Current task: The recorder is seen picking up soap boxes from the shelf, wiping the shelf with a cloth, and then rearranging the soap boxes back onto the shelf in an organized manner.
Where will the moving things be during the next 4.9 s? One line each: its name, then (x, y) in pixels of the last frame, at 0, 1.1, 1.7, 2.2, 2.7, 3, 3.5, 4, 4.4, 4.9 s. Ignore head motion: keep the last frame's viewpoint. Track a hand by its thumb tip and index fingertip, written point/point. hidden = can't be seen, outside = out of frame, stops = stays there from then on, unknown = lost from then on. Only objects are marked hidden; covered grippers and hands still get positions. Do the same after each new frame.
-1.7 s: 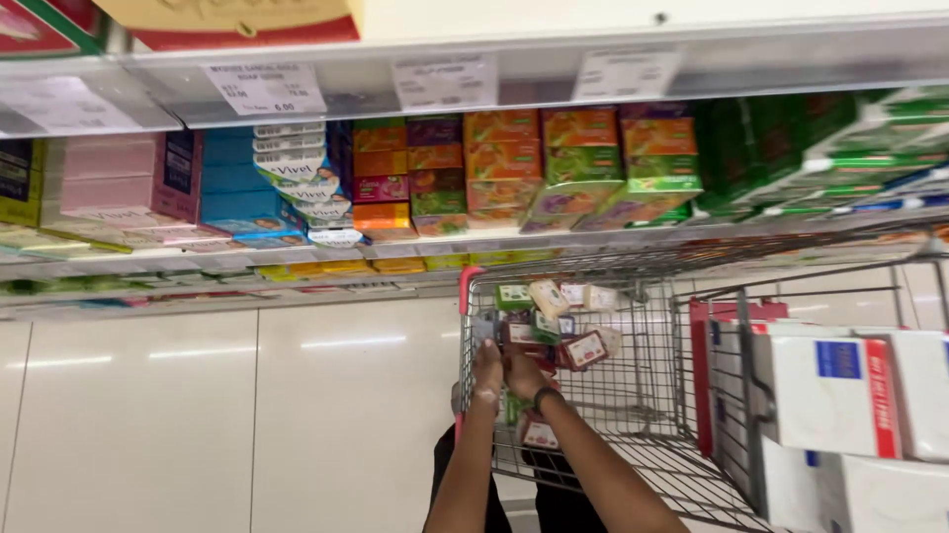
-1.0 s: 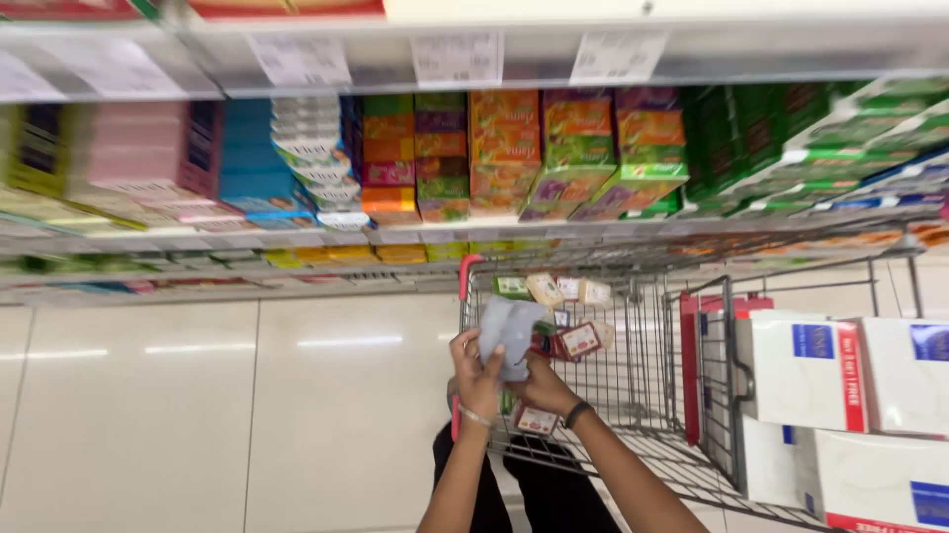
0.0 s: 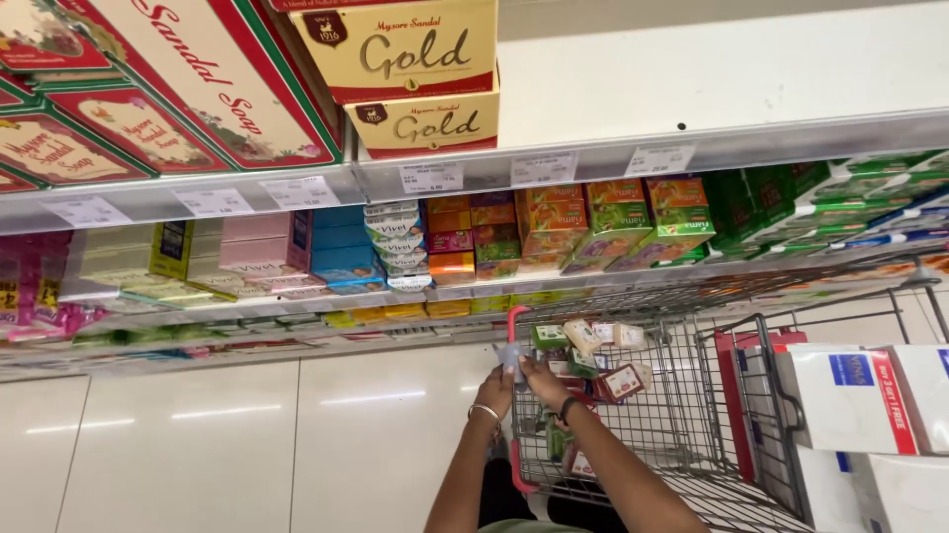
grey cleaning cloth: (510, 360) (485, 432) (485, 432) (485, 432) (516, 388) (471, 394) (510, 385) (540, 385) (510, 394) (453, 435)
yellow Mysore Sandal Gold soap box: hidden outside outside (470, 379) (466, 410) (445, 429) (477, 428) (486, 422) (489, 428) (503, 386)
left hand: (510, 367)/(506, 363) (312, 170)/(105, 71) (281, 194)/(105, 90) (460, 420)/(431, 360) (465, 433)/(443, 406) (466, 430)/(446, 402) (485, 445)/(462, 419) (480, 432)/(450, 408) (479, 430)/(471, 416) (457, 424)/(477, 413)
right hand: (520, 355)/(514, 359) (373, 88)/outside (308, 107)/outside (516, 401)/(518, 333) (514, 384)/(509, 370) (464, 445)/(460, 417) (511, 415)/(513, 395) (553, 400)/(557, 382) (519, 437)/(512, 405) (506, 470)/(484, 442)

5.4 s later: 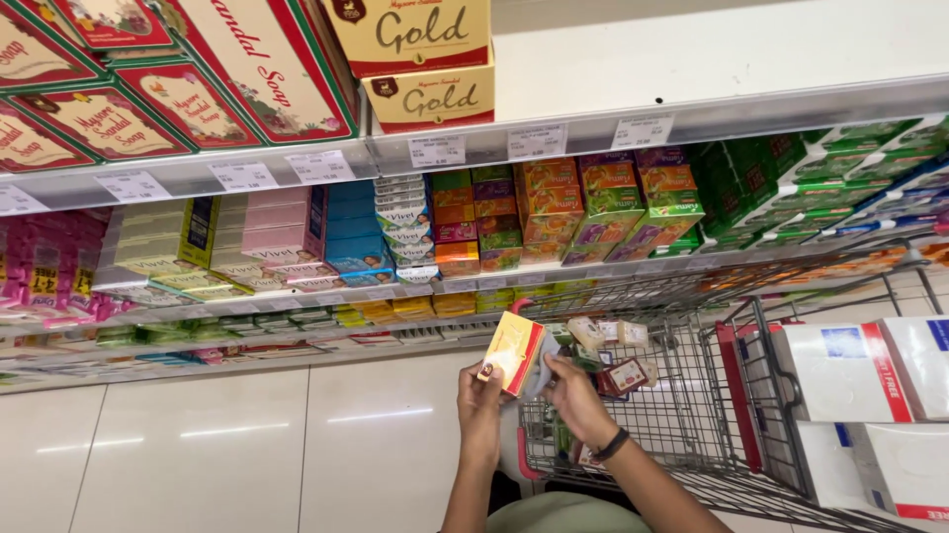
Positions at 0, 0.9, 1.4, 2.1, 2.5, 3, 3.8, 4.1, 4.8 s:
grey cleaning cloth: (543, 364) (509, 376) (512, 381) (512, 381) (512, 381) hidden hidden hidden (523, 362)
yellow Mysore Sandal Gold soap box: (513, 354) (480, 364) (524, 354) (598, 312) (595, 207) outside outside outside hidden
left hand: (495, 371)/(493, 363) (467, 377)/(457, 368) (495, 363)/(480, 357) (581, 349)/(540, 306) (539, 270)/(493, 221) (408, 26)/outside (463, 56)/outside (477, 68)/outside (524, 371)/(497, 351)
right hand: (552, 354)/(538, 356) (527, 391)/(515, 374) (545, 352)/(541, 330) (624, 318)/(624, 304) (615, 242)/(651, 184) outside outside outside (539, 371)/(536, 345)

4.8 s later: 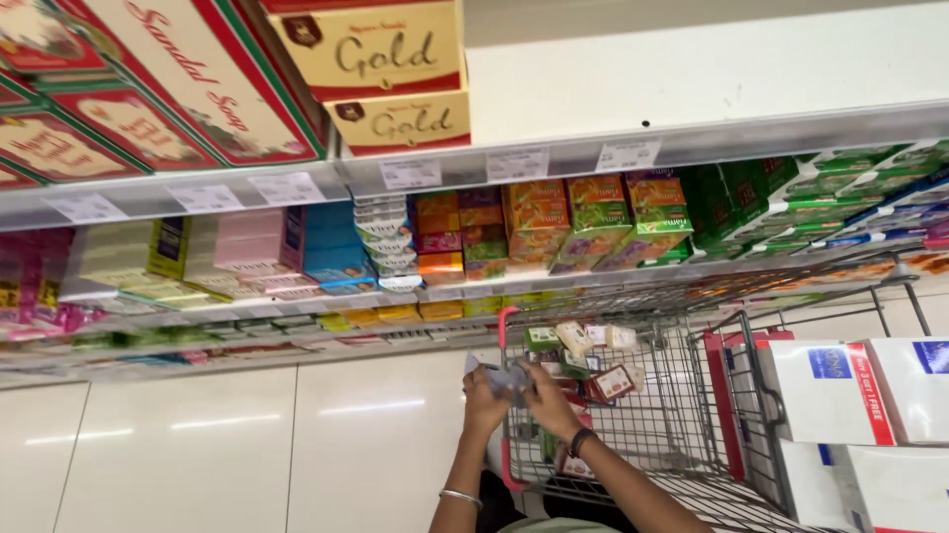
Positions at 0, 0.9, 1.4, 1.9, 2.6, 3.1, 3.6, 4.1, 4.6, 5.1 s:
grey cleaning cloth: (501, 381) (815, 367) outside outside outside outside outside outside outside outside
left hand: (506, 384)/(479, 363) (664, 347)/(637, 311) (810, 136)/(813, 106) (622, 95)/(595, 25) (618, 99)/(596, 23) (639, 89)/(593, 23) (626, 82)/(585, 10) (624, 84)/(575, 11) (614, 85)/outside (620, 93)/(578, 14)
right hand: (520, 386)/(517, 360) (727, 333)/(734, 304) outside (643, 73)/(639, 59) (689, 35)/(716, 59) (903, 65)/(903, 10) (572, 40)/outside (822, 58)/outside outside (550, 86)/(526, 60)

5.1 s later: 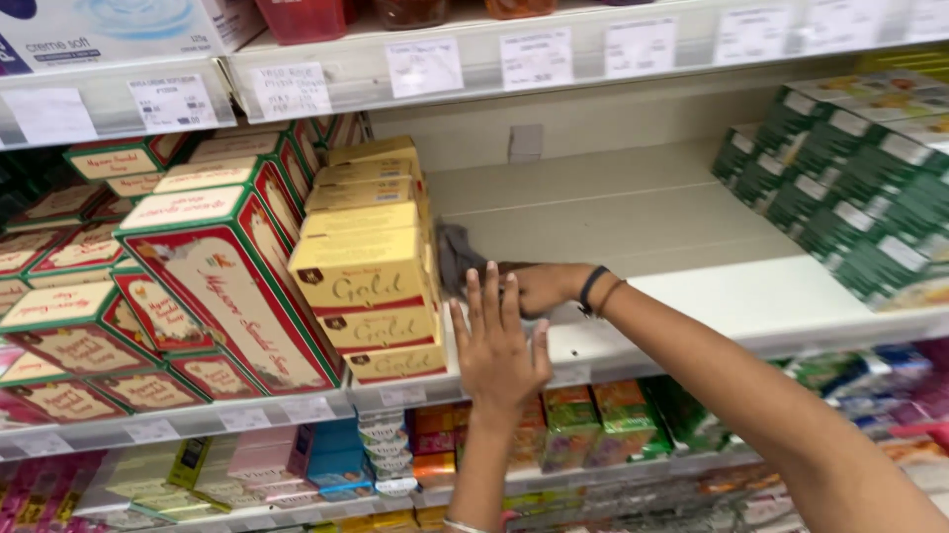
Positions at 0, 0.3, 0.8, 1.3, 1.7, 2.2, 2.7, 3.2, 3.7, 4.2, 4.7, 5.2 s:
grey cleaning cloth: (460, 259) (608, 311) (602, 226) (511, 337) (672, 260) (640, 314) (666, 320) (746, 261) (603, 308) (634, 206) (455, 235) (626, 294)
left hand: (541, 320)/(508, 277) (527, 339)/(510, 295) (500, 348)/(471, 311) (502, 388)/(437, 330) (527, 387)/(491, 322) (513, 360)/(493, 310) (662, 311)/(638, 262) (593, 316)/(571, 265) (554, 313)/(525, 263) (521, 307)/(494, 271) (526, 307)/(495, 260) (539, 319)/(514, 267)
right hand: (505, 308)/(490, 290) (649, 332)/(616, 313) (598, 250)/(588, 222) (541, 357)/(519, 339) (666, 287)/(670, 280) (667, 339)/(665, 313) (691, 347)/(679, 307) (735, 272)/(747, 252) (614, 331)/(602, 296) (622, 220)/(625, 198) (468, 274)/(447, 247) (648, 319)/(628, 289)

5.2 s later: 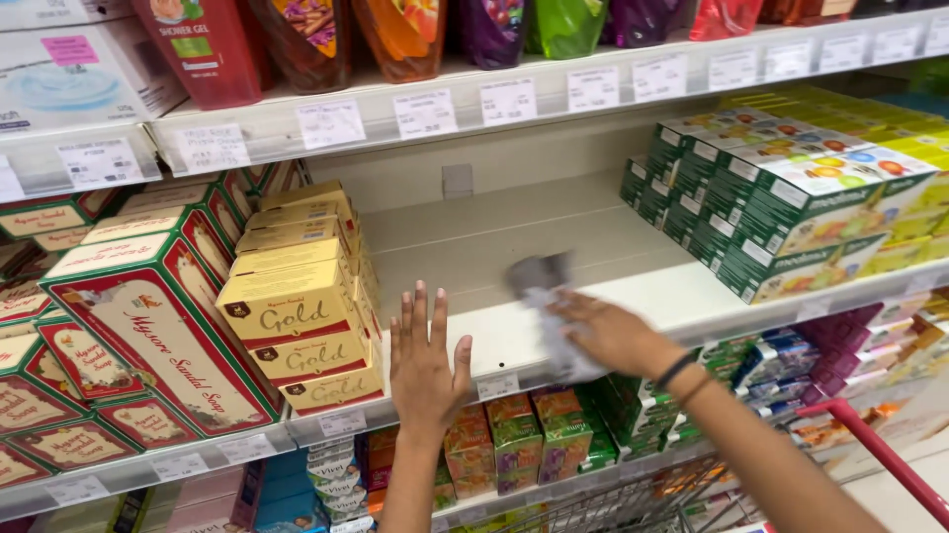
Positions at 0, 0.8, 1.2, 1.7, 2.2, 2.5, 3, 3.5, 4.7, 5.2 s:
grey cleaning cloth: (552, 311) (415, 369) (485, 526) outside outside outside outside stops
white Venus soap multipack box: hidden hidden hidden outside outside outside outside outside outside (578, 420)
left hand: (465, 337)/(440, 292) (446, 431)/(435, 385) (460, 521)/(452, 489) outside outside outside outside outside outside (579, 519)/(532, 474)
right hand: (570, 331)/(553, 307) (445, 398)/(428, 367) (510, 487)/(495, 477) (569, 514)/(522, 518) outside outside outside outside outside (616, 450)/(623, 423)

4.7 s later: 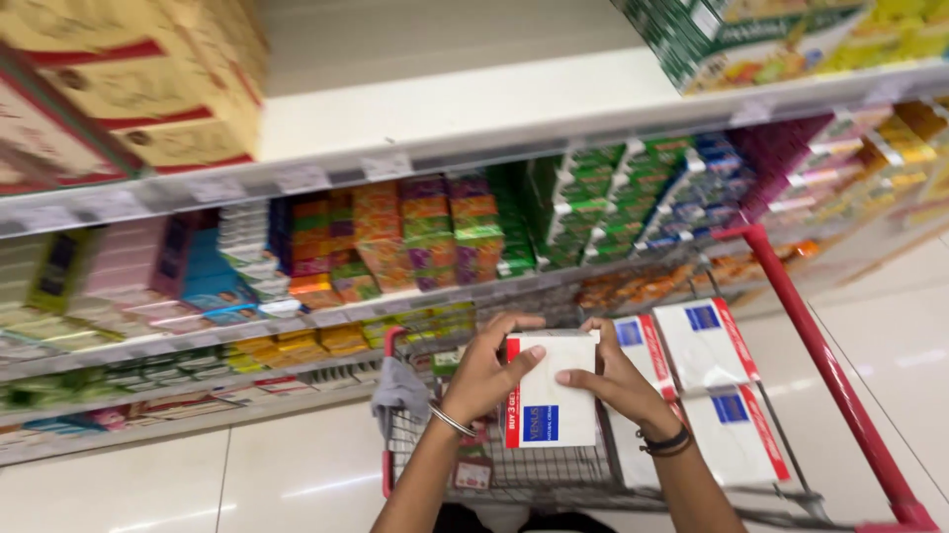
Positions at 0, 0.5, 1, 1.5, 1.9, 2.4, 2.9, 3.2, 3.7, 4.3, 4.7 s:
white Venus soap multipack box: (552, 389) (476, 227) (377, 104) (370, 102) (344, 45) (330, 35) (305, 22) stops
white Venus soap multipack box: (704, 343) (704, 343) (704, 343) (704, 343) (704, 343) (704, 343) (704, 343) (704, 343) (684, 359) (632, 263) (423, 153)
left hand: (545, 354)/(543, 328) (424, 297)/(402, 263) (313, 148)/(277, 95) (317, 155)/(283, 124) (272, 62)/(284, 80) (276, 43)/(269, 54) (495, 272)/(512, 264) (634, 345)/(629, 326) (681, 319)/(665, 311) (587, 256)/(568, 230) (335, 170)/(320, 137)
right hand: (559, 378)/(567, 328) (483, 242)/(503, 221) (379, 128)/(404, 76) (407, 138)/(414, 104) (389, 55)/(391, 58) (387, 41)/(385, 53) (547, 278)/(542, 254) (712, 372)/(729, 352) (694, 378)/(715, 387) (656, 299)/(688, 269) (432, 196)/(461, 132)

